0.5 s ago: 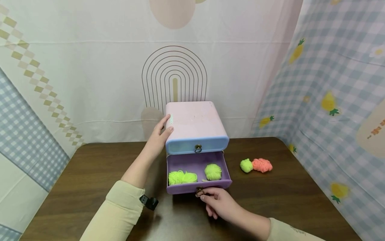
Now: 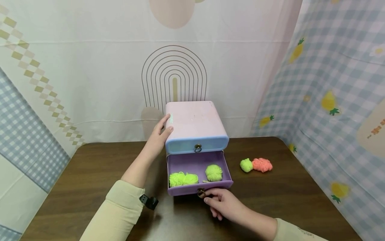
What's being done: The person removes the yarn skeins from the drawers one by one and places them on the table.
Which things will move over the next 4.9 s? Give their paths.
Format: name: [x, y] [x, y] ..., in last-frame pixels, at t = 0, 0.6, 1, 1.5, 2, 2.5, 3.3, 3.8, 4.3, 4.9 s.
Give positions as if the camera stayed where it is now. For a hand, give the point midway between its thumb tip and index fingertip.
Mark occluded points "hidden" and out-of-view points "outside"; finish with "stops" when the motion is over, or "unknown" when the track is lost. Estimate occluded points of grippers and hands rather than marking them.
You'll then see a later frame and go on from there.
round neon green yarn ball: [214, 173] [214, 173] [214, 173] [214, 173] [214, 173] [213, 173] [213, 173] [221, 160] [241, 158] [254, 176]
right hand: [204, 199] [210, 198] [213, 190] [217, 174] [214, 168] [213, 173] [214, 174] [220, 160] [240, 157] [254, 175]

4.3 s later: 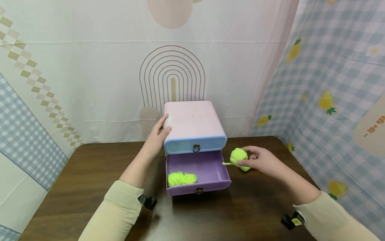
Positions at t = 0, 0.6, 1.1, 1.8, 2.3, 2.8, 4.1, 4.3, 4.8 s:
round neon green yarn ball: [239, 157] [253, 175] stops
right hand: [239, 157] [252, 174] [253, 179] [255, 170] [249, 163] [227, 165] [185, 179] stops

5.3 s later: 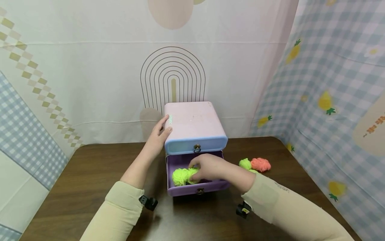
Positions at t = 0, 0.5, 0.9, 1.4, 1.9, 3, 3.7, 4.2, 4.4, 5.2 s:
oblong neon green yarn skein: [186, 176] [193, 168] [205, 160] [233, 158] [258, 167] [271, 174] stops
right hand: [191, 176] [197, 168] [209, 161] [236, 158] [261, 166] [274, 173] [273, 170] [267, 167] [264, 167] [241, 181]

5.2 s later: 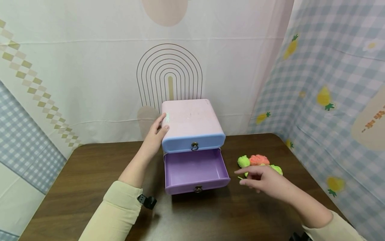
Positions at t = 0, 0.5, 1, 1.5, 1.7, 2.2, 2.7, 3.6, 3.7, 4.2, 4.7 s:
purple drawer with ring pull: [197, 175] [197, 175] [197, 175] [197, 175] [197, 175] [197, 176] [197, 175] [193, 164] [193, 161] [192, 155] [192, 156]
right hand: [239, 178] [224, 192] [208, 197] [204, 198] [202, 198] [198, 197] [198, 195] [193, 176] [192, 172] [191, 164] [193, 169]

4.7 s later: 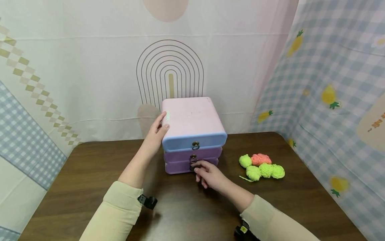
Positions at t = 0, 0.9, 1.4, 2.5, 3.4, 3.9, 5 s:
right hand: [194, 168] [198, 173] [196, 173] [193, 172] [194, 173] [193, 173] [195, 179]

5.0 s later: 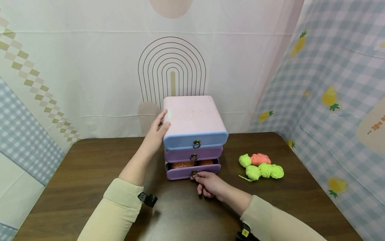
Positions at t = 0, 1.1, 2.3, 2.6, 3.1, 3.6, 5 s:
purple drawer with ring pull: [193, 171] [196, 185] stops
small bright orange yarn ball: [206, 163] [206, 163] [206, 163] [206, 163] [206, 163] [214, 186] [223, 175]
right hand: [195, 178] [199, 201] [216, 190] [215, 181] [214, 180] [212, 185] [219, 172]

